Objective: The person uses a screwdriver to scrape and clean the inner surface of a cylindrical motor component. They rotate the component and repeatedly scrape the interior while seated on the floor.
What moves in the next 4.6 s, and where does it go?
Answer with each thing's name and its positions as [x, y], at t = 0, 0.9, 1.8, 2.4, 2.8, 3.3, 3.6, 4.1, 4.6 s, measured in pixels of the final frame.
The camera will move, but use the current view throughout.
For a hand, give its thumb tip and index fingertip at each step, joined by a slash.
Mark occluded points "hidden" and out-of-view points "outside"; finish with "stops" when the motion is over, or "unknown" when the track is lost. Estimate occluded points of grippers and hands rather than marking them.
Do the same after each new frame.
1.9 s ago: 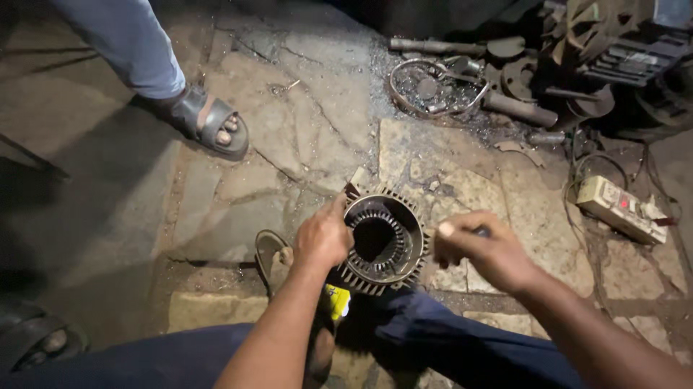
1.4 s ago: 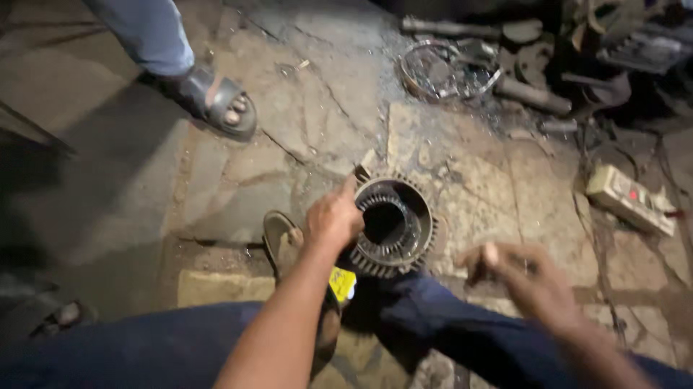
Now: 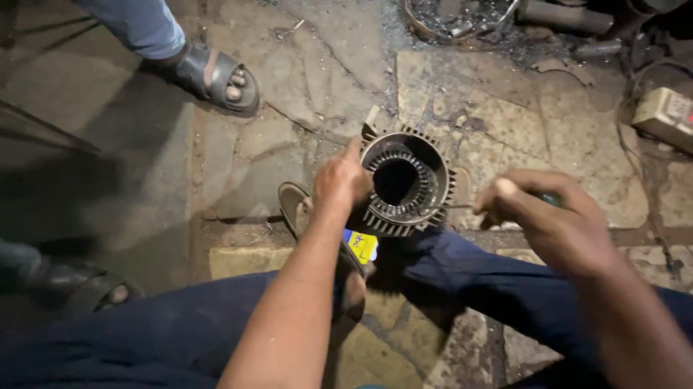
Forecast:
green-handled screwdriver: [496, 204] [505, 208] [498, 232] [483, 190] [487, 238] [507, 248] [491, 198] [510, 254] [490, 209]
right hand: [498, 194]/[485, 211] [509, 187]/[491, 205] [521, 224]/[497, 238] [516, 154]/[501, 192] [523, 230]/[498, 251] [549, 231]/[515, 238] [491, 173]/[475, 203] [546, 243]/[512, 252] [501, 181]/[485, 211]

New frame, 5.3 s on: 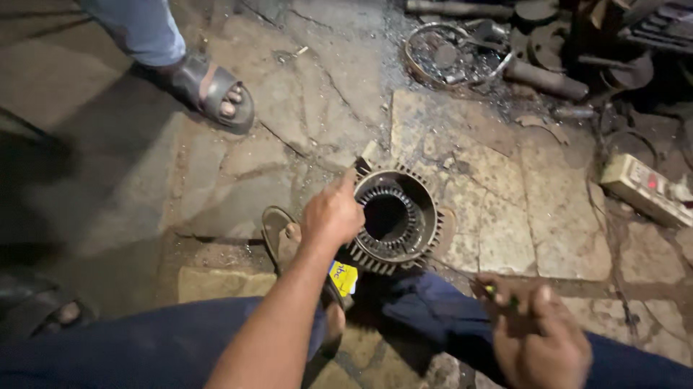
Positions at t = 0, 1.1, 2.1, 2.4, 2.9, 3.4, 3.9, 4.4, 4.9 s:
green-handled screwdriver: [487, 290] [430, 225] [475, 261] [468, 224] [459, 230] [454, 286] [474, 250] [483, 240] [489, 260]
right hand: [550, 278]/[530, 290] [428, 213]/[423, 230] [501, 256]/[485, 284] [479, 198]/[472, 234] [478, 209]/[470, 221] [495, 271]/[482, 269] [482, 234]/[473, 253] [516, 204]/[506, 239] [537, 230]/[520, 262]

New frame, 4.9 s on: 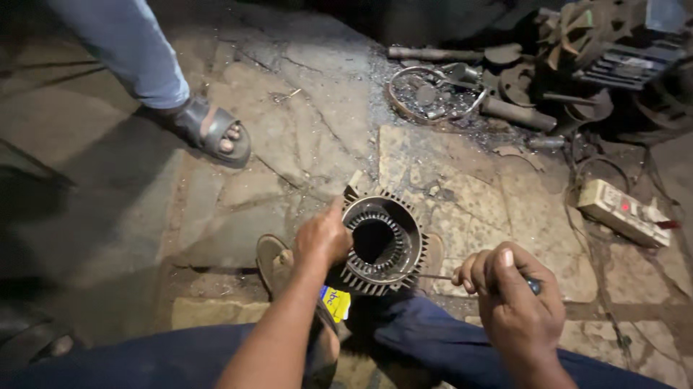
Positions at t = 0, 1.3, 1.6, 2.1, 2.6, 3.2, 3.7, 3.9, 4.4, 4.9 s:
green-handled screwdriver: [468, 280] [439, 286] [443, 260] [450, 315] [453, 287] [441, 279] [403, 310] [420, 312] [417, 306] [412, 298]
right hand: [508, 250]/[496, 280] [448, 268]/[433, 284] [455, 244]/[448, 271] [489, 305]/[475, 331] [493, 271]/[481, 305] [479, 258]/[472, 292] [394, 302]/[403, 302] [427, 328]/[432, 340] [414, 320]/[414, 326] [399, 291]/[398, 302]

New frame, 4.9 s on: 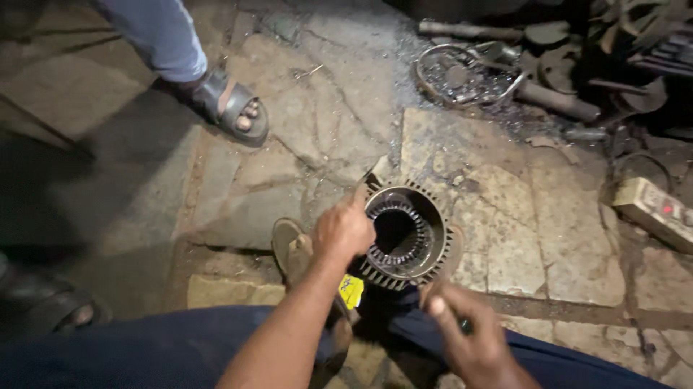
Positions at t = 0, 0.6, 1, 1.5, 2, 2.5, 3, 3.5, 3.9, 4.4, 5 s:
finned cylindrical motor housing: [402, 234] [401, 230] [401, 228] [401, 229] [400, 232] [394, 240] [386, 245] [380, 243] [378, 244] [382, 243] [395, 239]
green-handled screwdriver: [433, 296] [471, 250] [413, 269] [448, 224] [450, 225] [444, 284] [494, 268] [472, 273] [425, 322] [431, 297] [444, 321]
left hand: [358, 219]/[358, 185] [359, 213]/[361, 184] [358, 218]/[357, 184] [359, 215]/[361, 182] [356, 216]/[358, 185] [353, 223]/[353, 187] [347, 231]/[344, 196] [343, 230]/[341, 193] [342, 230]/[336, 194] [347, 228]/[344, 190] [356, 223]/[354, 185]
right hand: [420, 287]/[417, 298] [499, 223]/[490, 263] [401, 263]/[408, 276] [443, 187]/[434, 219] [455, 190]/[442, 215] [451, 283]/[444, 298] [545, 254]/[521, 282] [499, 263]/[482, 289] [416, 355]/[424, 369] [439, 329]/[458, 342] [463, 368]/[471, 383]

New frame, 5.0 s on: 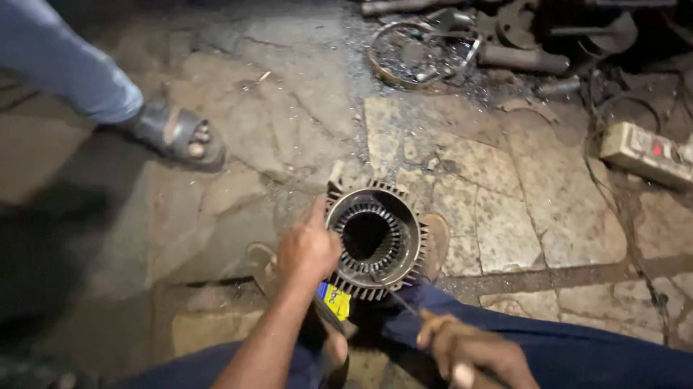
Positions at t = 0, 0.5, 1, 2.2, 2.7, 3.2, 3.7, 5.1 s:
finned cylindrical motor housing: [372, 238] [377, 229] stops
green-handled screwdriver: [427, 322] [419, 314] [433, 265] [375, 316] [330, 301] [432, 251] [424, 243] [361, 266]
left hand: [328, 229]/[319, 189] [331, 220]/[325, 186] [331, 217]/[329, 189] [331, 218]/[327, 185] [331, 214]/[326, 181] [332, 220]/[327, 186] [332, 216]/[331, 188] [337, 222]/[329, 190]
right hand: [450, 372]/[464, 384] [453, 305]/[450, 330] [539, 236]/[485, 288] [367, 335]/[375, 344] [299, 287]/[314, 289] [495, 241]/[482, 278] [459, 204]/[460, 241] [346, 262]/[368, 279]

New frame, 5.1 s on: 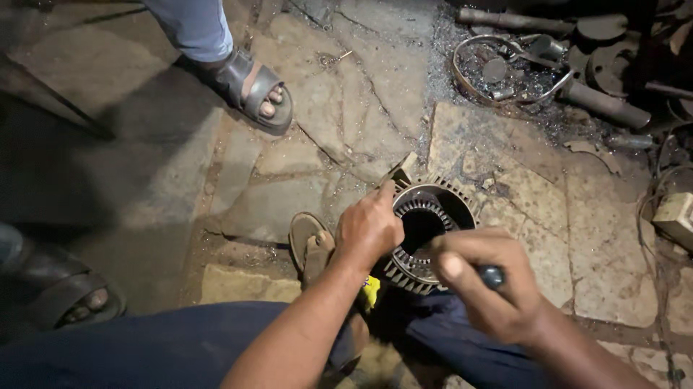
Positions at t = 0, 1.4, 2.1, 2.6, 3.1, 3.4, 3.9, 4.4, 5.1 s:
finned cylindrical motor housing: [429, 234] [429, 233] [432, 233] [427, 232] [421, 230] [420, 229] stops
green-handled screwdriver: [449, 266] [497, 228] [479, 199] [455, 176] [448, 272] [449, 241] [532, 232] outside [620, 163]
left hand: [390, 216]/[387, 183] [385, 214]/[386, 176] [388, 218]/[385, 182] [382, 214]/[382, 179] [383, 211]/[377, 178] [386, 193]/[359, 162] [373, 135]/[324, 24] [404, 191]/[365, 160] [367, 210]/[353, 167]
right hand: [443, 258]/[446, 280] [505, 182]/[491, 221] [493, 135]/[487, 178] [461, 95]/[462, 128] [438, 268]/[436, 274] [435, 223]/[426, 234] [590, 135]/[542, 186] unknown

